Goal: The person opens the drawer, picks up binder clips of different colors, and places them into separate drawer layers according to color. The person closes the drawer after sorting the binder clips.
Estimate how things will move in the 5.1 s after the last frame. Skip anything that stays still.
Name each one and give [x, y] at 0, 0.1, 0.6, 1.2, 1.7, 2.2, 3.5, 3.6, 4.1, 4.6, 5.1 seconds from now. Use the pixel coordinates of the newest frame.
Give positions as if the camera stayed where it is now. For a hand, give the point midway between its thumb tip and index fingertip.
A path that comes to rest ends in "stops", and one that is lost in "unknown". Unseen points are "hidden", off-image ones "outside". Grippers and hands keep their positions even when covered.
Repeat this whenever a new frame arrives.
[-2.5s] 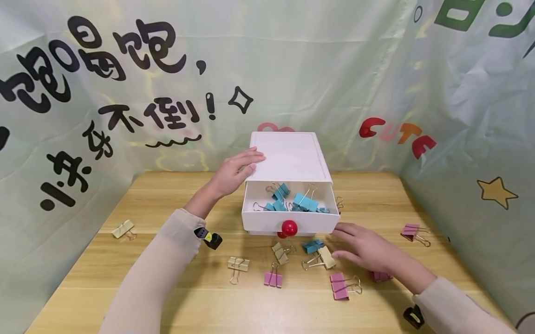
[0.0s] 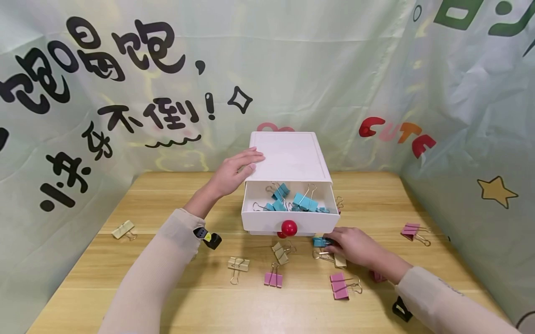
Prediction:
blue binder clip: [320, 242] [320, 241] [321, 243] [331, 238] [340, 227] [349, 220] [344, 191] [341, 189] [313, 183] [286, 182] [267, 195]
right hand: [330, 244] [329, 243] [330, 244] [341, 238] [351, 231] [362, 226] [359, 200] [355, 197] [327, 190] [299, 185] [276, 194]

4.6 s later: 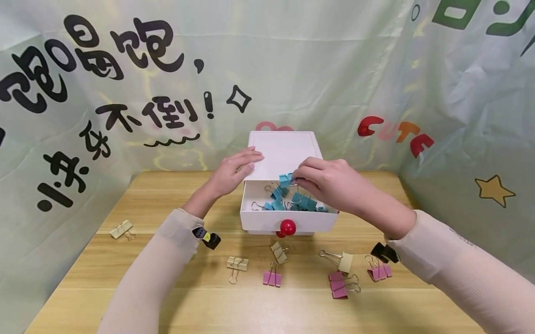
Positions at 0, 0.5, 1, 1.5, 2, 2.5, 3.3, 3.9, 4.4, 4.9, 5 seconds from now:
blue binder clip: [286, 181] [267, 194] [262, 199] [261, 200] [263, 198] [263, 198] [263, 198] [263, 198] hidden hidden hidden
white top drawer with red knob: [288, 209] [288, 209] [288, 209] [288, 209] [288, 209] [288, 209] [290, 208] [289, 205] [288, 197] [288, 189] [288, 189]
right hand: [299, 184] [275, 192] [268, 192] [265, 190] [280, 198] [286, 222] [294, 237] [293, 231] [292, 215] [291, 201] [291, 201]

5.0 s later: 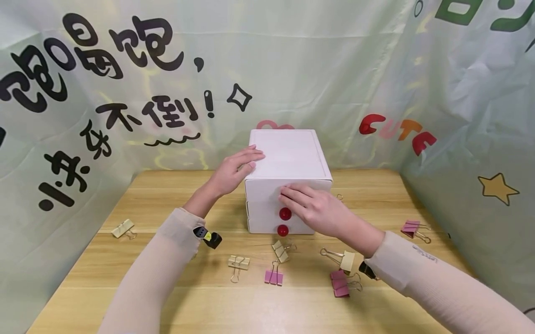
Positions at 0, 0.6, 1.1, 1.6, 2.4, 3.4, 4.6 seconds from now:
white middle drawer with red knob: [285, 210] [285, 210] [285, 210] [286, 212] [287, 212] [287, 215] [289, 231]
right hand: [291, 200] [290, 200] [290, 221] [292, 222] [289, 216] [289, 222] [294, 253]

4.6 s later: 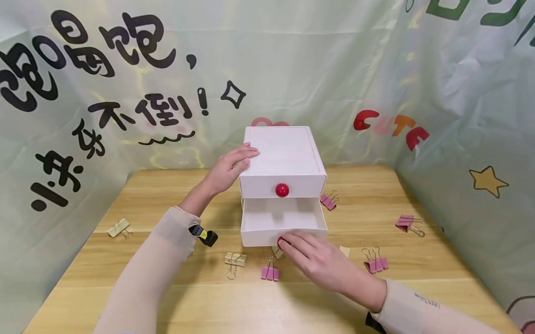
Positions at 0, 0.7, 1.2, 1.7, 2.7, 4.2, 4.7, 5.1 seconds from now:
right hand: [289, 248] [298, 250] [320, 253] [343, 239] [342, 200] [336, 197] [340, 195] [344, 194]

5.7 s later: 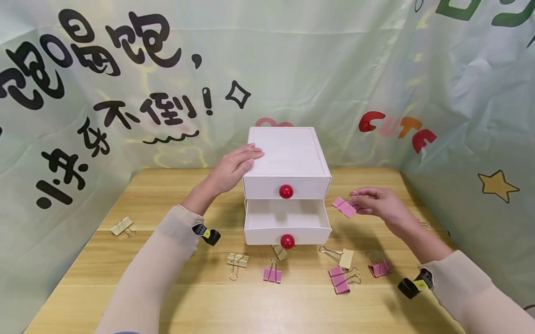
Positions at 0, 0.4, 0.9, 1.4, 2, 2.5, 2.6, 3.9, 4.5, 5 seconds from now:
pink binder clip: [344, 207] [345, 209] [323, 212] [306, 216] [298, 224] stops
right hand: [358, 197] [357, 198] [335, 203] [315, 207] [308, 214] [326, 208] [334, 207] [392, 226] [407, 228] [409, 227]

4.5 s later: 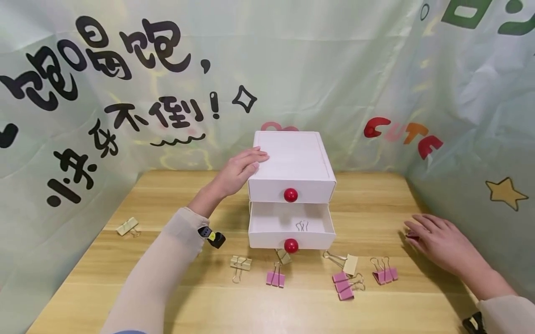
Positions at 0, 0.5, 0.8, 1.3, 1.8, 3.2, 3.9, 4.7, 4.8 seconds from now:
pink binder clip: [412, 235] [413, 235] [412, 234] [409, 235] [404, 236] [362, 222] [330, 218] [301, 223] [299, 224]
right hand: [412, 234] [415, 234] [414, 234] [413, 236] [406, 237] [363, 226] [332, 226] [302, 230] [299, 231]

